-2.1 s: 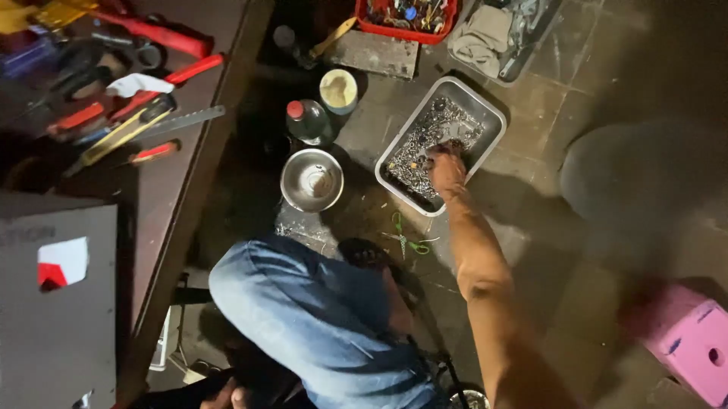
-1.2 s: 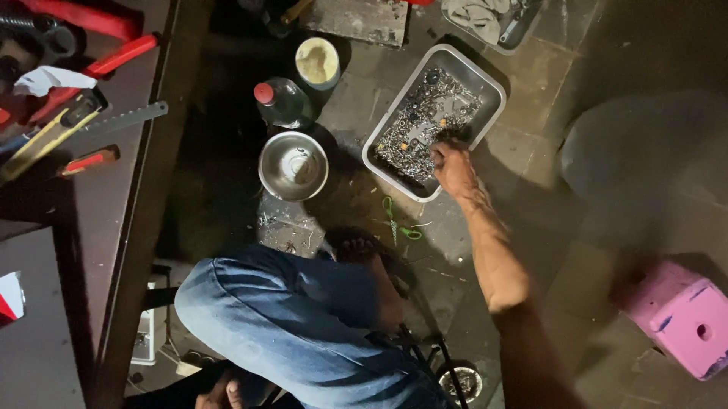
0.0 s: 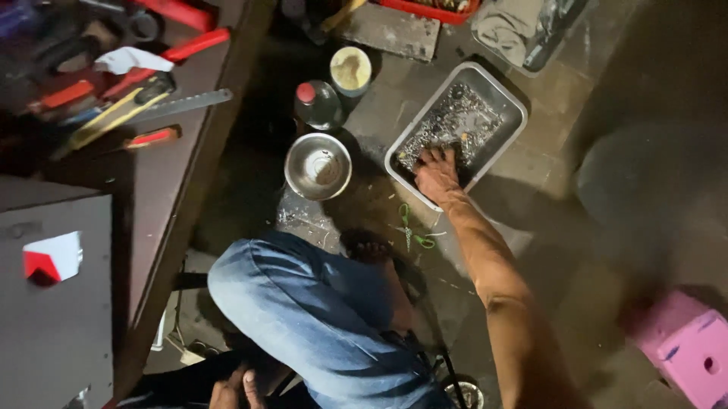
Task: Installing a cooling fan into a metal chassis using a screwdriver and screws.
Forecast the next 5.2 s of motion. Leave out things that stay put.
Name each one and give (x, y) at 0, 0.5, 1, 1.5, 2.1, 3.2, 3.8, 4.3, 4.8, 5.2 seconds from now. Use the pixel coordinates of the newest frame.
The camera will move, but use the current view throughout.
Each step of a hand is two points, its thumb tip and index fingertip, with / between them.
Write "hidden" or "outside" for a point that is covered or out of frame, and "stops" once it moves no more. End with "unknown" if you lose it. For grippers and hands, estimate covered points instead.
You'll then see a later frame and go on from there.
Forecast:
black square cooling fan: hidden (32, 313) (32, 313) (32, 313) (32, 313) outside outside (12, 386) (23, 378) (13, 388)
left hand: (248, 372)/(248, 360) outside outside outside outside outside outside outside outside outside
right hand: (417, 181)/(417, 172) (458, 168)/(456, 154) (334, 256)/(333, 239) (247, 347)/(252, 326) outside outside outside outside outside outside

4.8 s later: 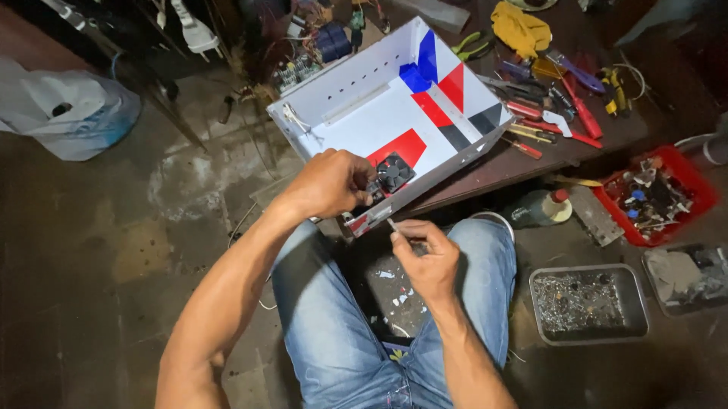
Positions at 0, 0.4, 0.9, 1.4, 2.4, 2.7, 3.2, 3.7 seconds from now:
black square cooling fan: (394, 173) (395, 172) (392, 172) (391, 172) (394, 166) (395, 166) (395, 164) (383, 161)
black wired power socket: (370, 190) (369, 185) (368, 182) (361, 201) (358, 207) (357, 207) (363, 203) (369, 199)
small silver screw: (392, 224) (372, 228) (365, 226) (362, 223) (361, 223) (360, 222) hidden hidden
left hand: (371, 204)/(368, 193) (372, 189)/(375, 170) (371, 183)/(372, 158) (368, 195)/(365, 179) (371, 194)/(372, 181) (371, 189)/(374, 178) (372, 183)/(375, 190) (342, 184)/(362, 159)
right hand: (393, 233)/(396, 232) (373, 236)/(376, 237) (368, 231)/(368, 228) (367, 228)/(367, 226) (366, 225)/(368, 226) (365, 224)/(368, 225) (365, 218)/(396, 201) (367, 220)/(377, 191)

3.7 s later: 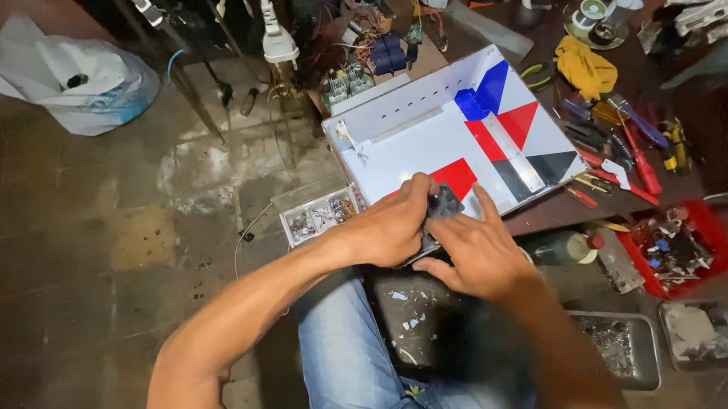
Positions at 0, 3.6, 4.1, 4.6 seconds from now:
right hand: (417, 263)/(431, 233) (561, 362)/(564, 363) (567, 356)/(563, 363) (588, 364)/(593, 363)

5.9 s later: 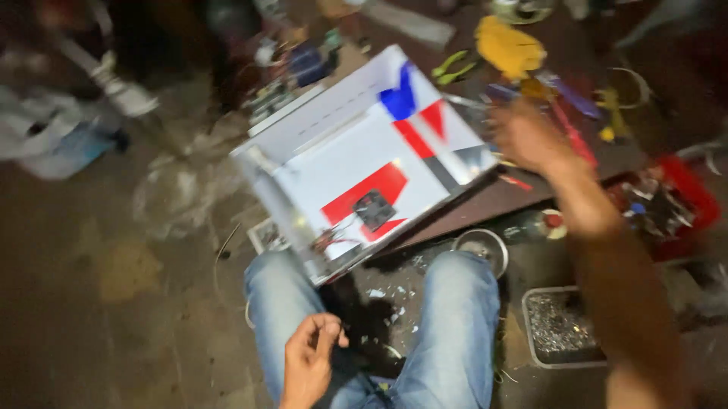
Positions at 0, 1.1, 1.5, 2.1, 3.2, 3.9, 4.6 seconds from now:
red-handled screwdriver: hidden (353, 333) (353, 329) (354, 330) (358, 350) (367, 350) (371, 348)
left hand: (332, 324)/(339, 328) (308, 255)/(308, 246) (301, 259)/(292, 260) (291, 264)/(296, 263) (300, 248)/(304, 242) (327, 243)/(326, 236) (318, 249)/(330, 252)
right hand: (495, 121)/(486, 120) (360, 331)/(352, 312) (359, 334)/(355, 307) (361, 330)/(359, 306) (357, 322)/(350, 329) (345, 322)/(357, 317) (349, 314)/(356, 310)

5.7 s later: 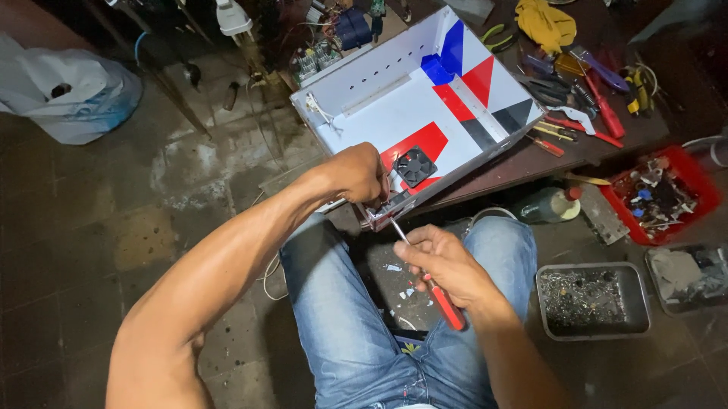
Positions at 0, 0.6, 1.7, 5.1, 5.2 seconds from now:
red-handled screwdriver: (428, 276) (426, 276) (412, 290) (517, 351) (517, 351)
left hand: (373, 191)/(386, 197) (376, 198)/(387, 197) (381, 207)/(387, 197) unknown
right hand: (400, 244)/(403, 249) (404, 235)/(397, 247) (396, 239)/(391, 243) (578, 283)/(578, 282) (570, 279)/(573, 280)

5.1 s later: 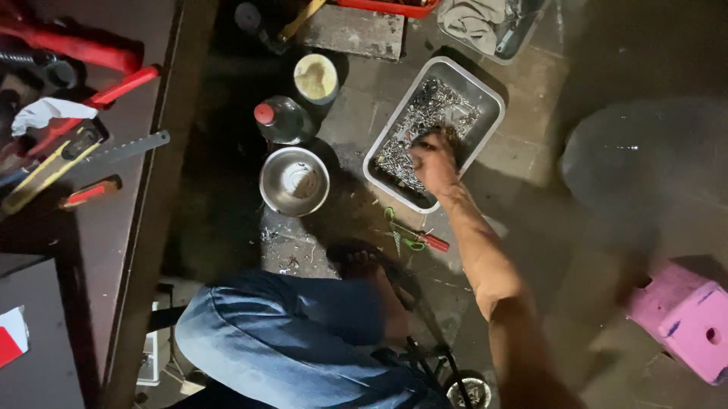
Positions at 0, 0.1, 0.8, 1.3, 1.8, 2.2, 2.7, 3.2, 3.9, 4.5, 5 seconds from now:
small silver screw: hidden hidden (425, 176) outside outside outside outside outside outside stops
right hand: (412, 152)/(411, 149) (398, 164)/(401, 161) (427, 181)/(427, 173) outside outside outside outside outside outside outside outside

